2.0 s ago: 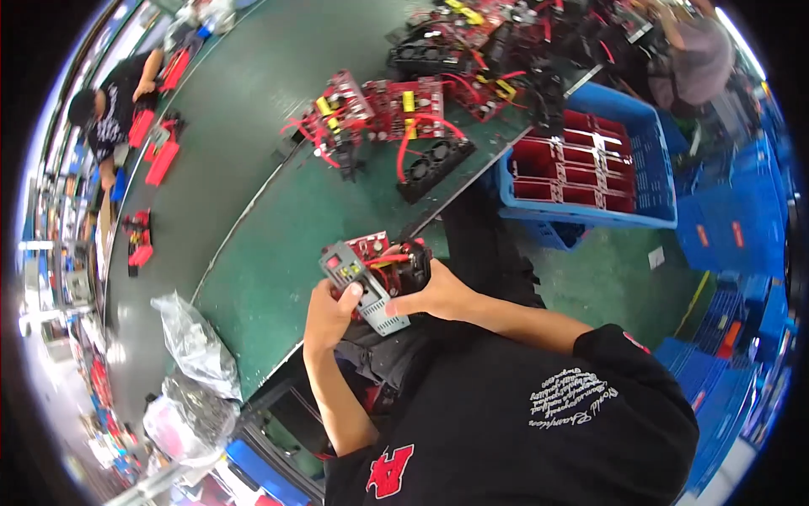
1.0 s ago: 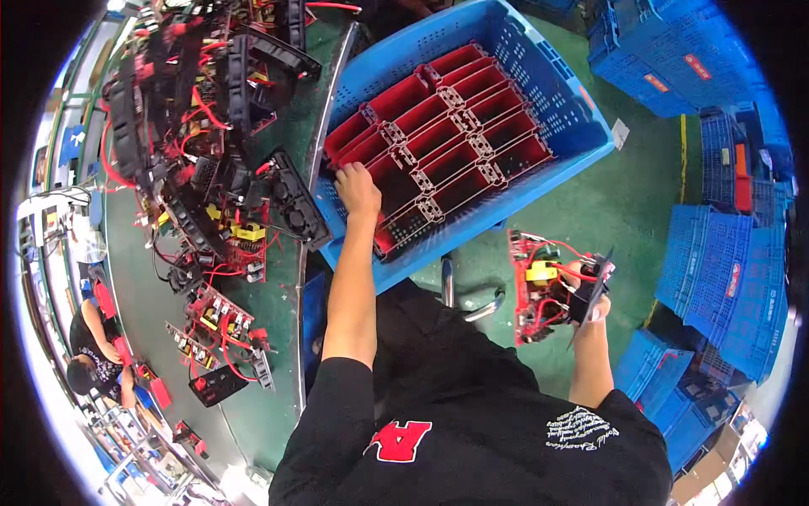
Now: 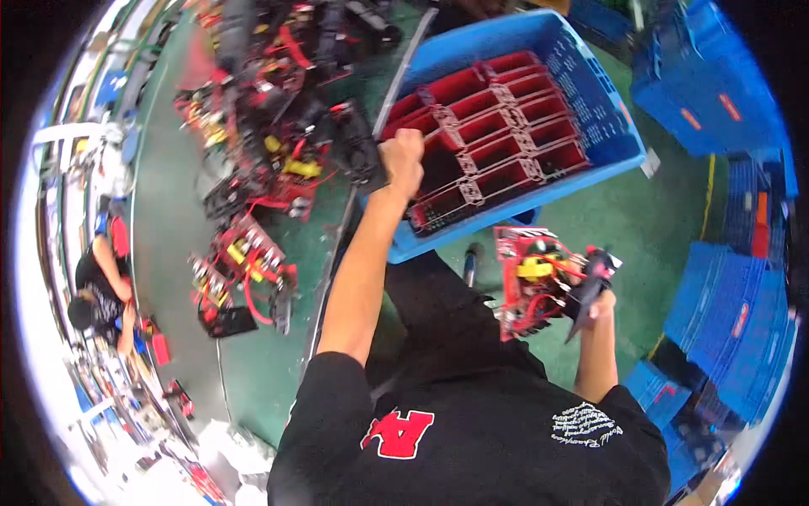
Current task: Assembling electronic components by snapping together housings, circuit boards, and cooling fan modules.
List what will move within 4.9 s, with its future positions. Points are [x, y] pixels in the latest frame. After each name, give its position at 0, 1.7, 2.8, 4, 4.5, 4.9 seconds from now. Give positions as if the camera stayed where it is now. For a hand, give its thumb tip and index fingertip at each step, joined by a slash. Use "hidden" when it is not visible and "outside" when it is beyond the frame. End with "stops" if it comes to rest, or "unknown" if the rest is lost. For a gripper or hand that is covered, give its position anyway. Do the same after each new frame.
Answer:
red circuit board with black panel and fan: [546, 282] [407, 352] [384, 377] [299, 382] [296, 385] [295, 387]
red metal housing shell: [423, 149] [280, 378] [266, 368] [272, 393] stops
left hand: [414, 153]/[419, 145] [250, 372]/[243, 366] [239, 368]/[230, 362] [285, 410]/[292, 418] [281, 412]/[291, 417] [287, 416]/[297, 420]
right hand: [591, 312]/[574, 256] [453, 348]/[412, 326] [413, 382]/[359, 326] [322, 404]/[306, 369] [320, 409]/[299, 373] [323, 410]/[305, 385]

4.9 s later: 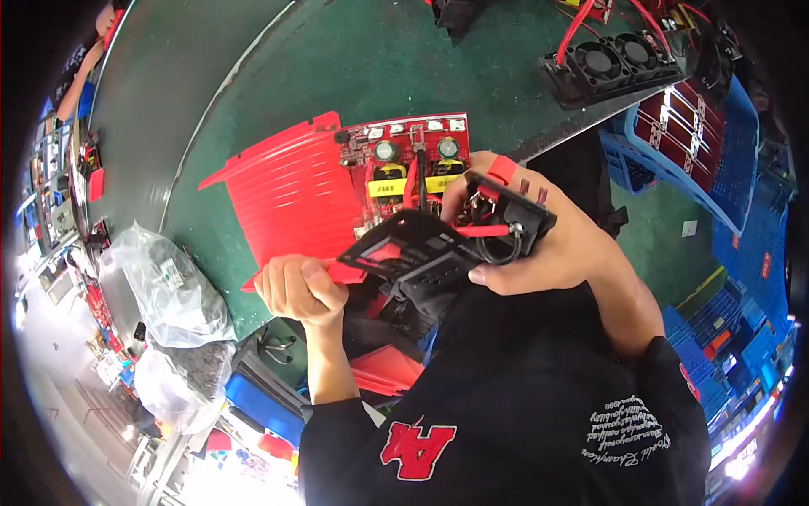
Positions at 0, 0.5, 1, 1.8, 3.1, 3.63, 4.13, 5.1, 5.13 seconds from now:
red circuit board with black panel and fan: [423, 202] [420, 217] [428, 225] [424, 225] [421, 227] [389, 187] [409, 139] [314, 154] [311, 153]
red metal housing shell: [291, 202] [290, 208] [296, 210] [291, 209] [288, 208] [283, 187] [289, 192] [304, 179] [304, 177]
left hand: [312, 257]/[320, 268] [311, 267]/[319, 275] [310, 268]/[320, 273] [309, 267]/[319, 274] [306, 275]/[316, 281] [298, 256]/[272, 241] [367, 244]/[341, 244] [262, 261]/[251, 259] [266, 261]/[259, 264]
right hand: [484, 275]/[460, 208] [493, 278]/[453, 204] [493, 289]/[457, 215] [493, 283]/[471, 234] [497, 279]/[471, 230] [425, 244]/[413, 175] [414, 186]/[402, 151] [296, 201]/[294, 156] [289, 202]/[283, 147]

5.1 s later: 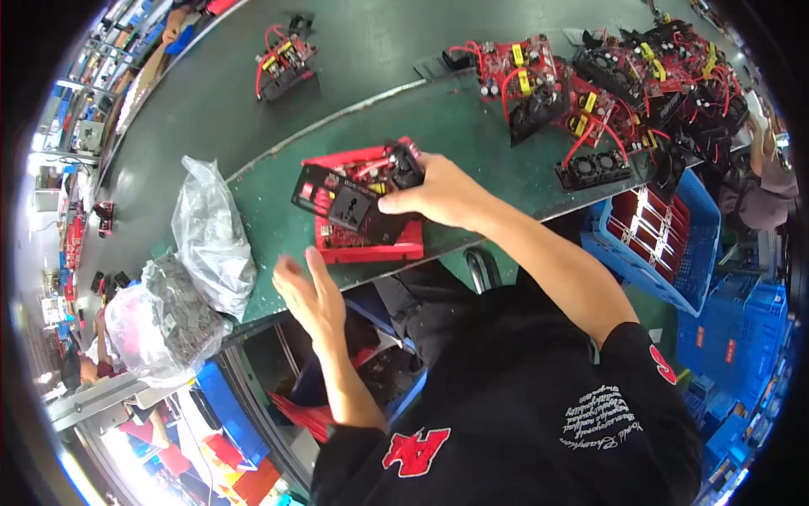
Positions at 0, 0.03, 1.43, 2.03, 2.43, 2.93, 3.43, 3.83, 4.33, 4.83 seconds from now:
red circuit board with black panel and fan: [364, 200] [362, 198] outside stops
red metal housing shell: [365, 209] [366, 207] outside stops
red circuit board with black panel and fan: [286, 63] [286, 63] [264, 94] [431, 193] [408, 202] [426, 215] [421, 251] [553, 276] [635, 362] [621, 362]
red metal housing shell: hidden hidden hidden hidden hidden hidden hidden hidden [605, 218] [583, 225]
left hand: [316, 251]/[297, 252] [317, 254]/[298, 261] [262, 101]/[250, 96] [398, 157]/[393, 118] [343, 165]/[327, 150] [421, 213]/[421, 157] [437, 243]/[415, 236] [594, 323]/[579, 282] [614, 215]/[613, 210] [594, 218]/[590, 215]
right hand: [391, 204]/[392, 178] [390, 201]/[389, 169] [457, 239]/[461, 215] [504, 176]/[491, 177] [470, 244]/[470, 240] [479, 253]/[478, 242] [471, 291]/[487, 249] [614, 325]/[620, 271] [676, 332]/[665, 343] [664, 330]/[660, 338]

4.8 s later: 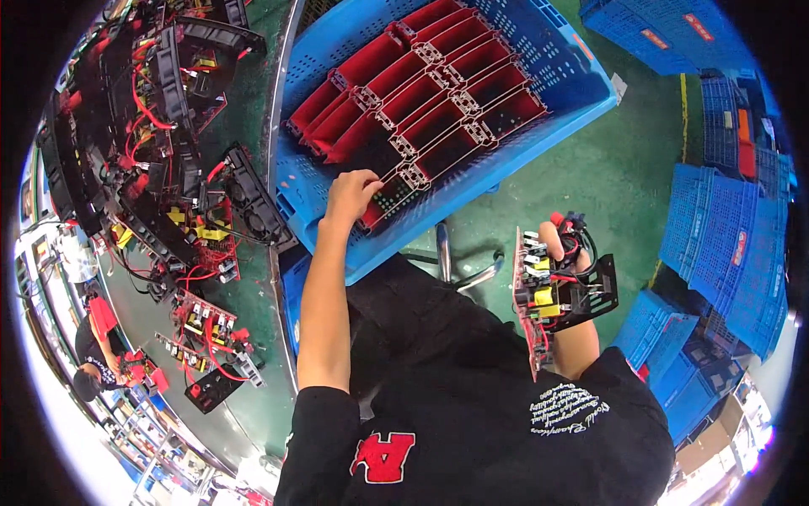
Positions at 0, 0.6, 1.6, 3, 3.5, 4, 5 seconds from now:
red circuit board with black panel and fan: [556, 293] [533, 295] [366, 313] [396, 376] [382, 392] [377, 403] [371, 396]
red metal housing shell: [383, 202] [387, 189] [266, 445] [299, 405] [288, 409] stops
left hand: [382, 182]/[379, 180] [379, 184]/[383, 180] [286, 440]/[284, 441] [310, 446]/[296, 441] [301, 443]/[289, 437] [306, 443]/[299, 438] [299, 443]/[290, 438]
right hand: [576, 212]/[567, 252] [558, 240]/[539, 254] [333, 289]/[325, 313] [387, 352]/[392, 358] [380, 361]/[356, 373] [376, 378]/[355, 385] [334, 355]/[356, 368]

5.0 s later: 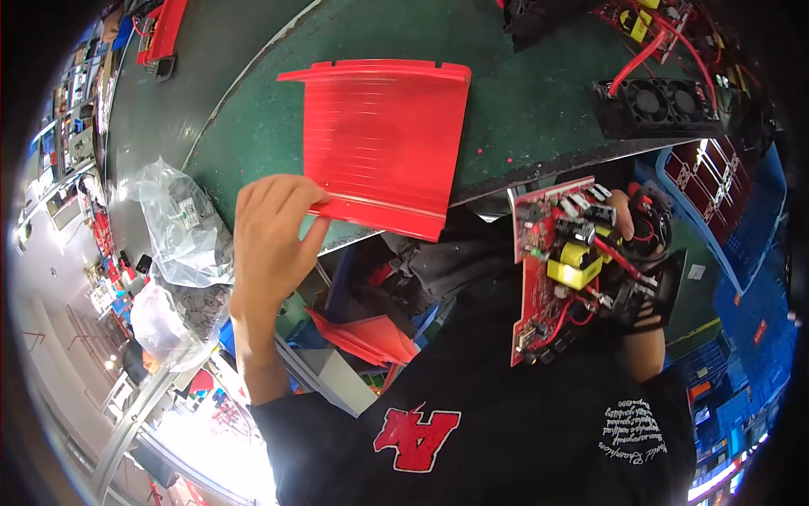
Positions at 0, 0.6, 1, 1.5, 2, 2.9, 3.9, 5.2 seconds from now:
red circuit board with black panel and fan: [580, 266] [560, 184] [535, 184] [517, 186] [528, 186] [527, 174] [514, 166] [504, 159]
red metal housing shell: [382, 144] [384, 144] [375, 134] [370, 128] [373, 128] [373, 136] [377, 133] [367, 135]
left hand: [319, 216]/[320, 195] [376, 128]/[359, 124] [377, 131]/[370, 128] [360, 135]/[357, 130] [370, 138]/[364, 130] [371, 147]/[365, 143] [405, 135]/[391, 132] [434, 214]/[416, 208]
right hand: [637, 201]/[615, 229] [627, 234]/[600, 175] [588, 222]/[583, 178] [561, 230]/[569, 181] [562, 231]/[573, 164] [564, 241]/[575, 183] [565, 185]/[578, 150] [556, 190]/[564, 148]

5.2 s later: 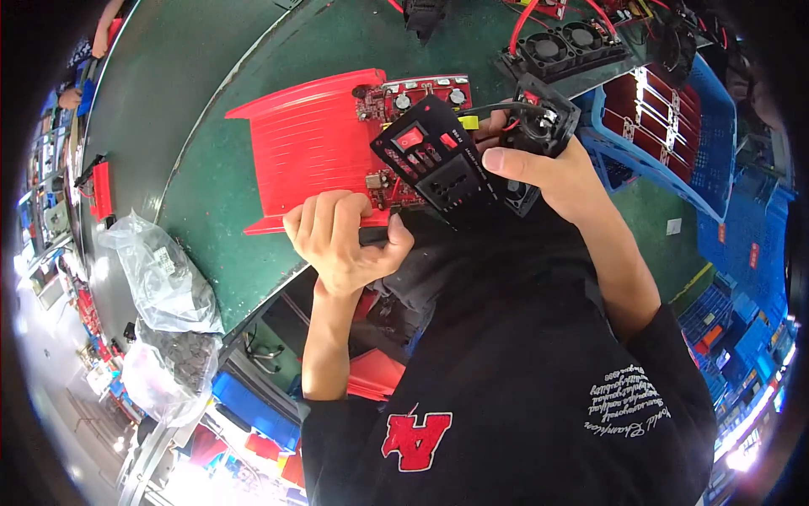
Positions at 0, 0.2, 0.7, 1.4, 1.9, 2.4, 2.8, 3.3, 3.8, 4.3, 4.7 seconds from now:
red circuit board with black panel and fan: [440, 145] [434, 146] [411, 141] [413, 142] [403, 138] [350, 143] [329, 148] [314, 157] [319, 152] [316, 149] [307, 146]
red metal housing shell: [316, 152] [314, 153] [306, 155] [309, 152] [300, 149] [291, 150] [302, 154] [295, 161] [300, 156] stops
red circuit board with black panel and fan: hidden hidden hidden hidden [131, 58] [131, 58] [131, 58] [131, 58] [131, 58] [131, 58] [145, 69]
left hand: [390, 214]/[370, 208] [387, 215]/[368, 209] [396, 200]/[375, 198] [406, 197]/[373, 197] [322, 160]/[285, 145] [306, 156]/[268, 129] [253, 128]/[220, 123] [292, 105]/[283, 94] [285, 103]/[282, 90] [283, 102]/[278, 89] [150, 58]/[136, 61]
right hand: [493, 160]/[493, 123] [485, 164]/[485, 120] [457, 139]/[472, 122] [469, 138]/[467, 106] [460, 133]/[459, 110] [401, 143]/[392, 116] [388, 132]/[379, 97] [378, 149]/[376, 111] [363, 143]/[370, 115] [362, 147]/[369, 121] [414, 230]/[423, 181]

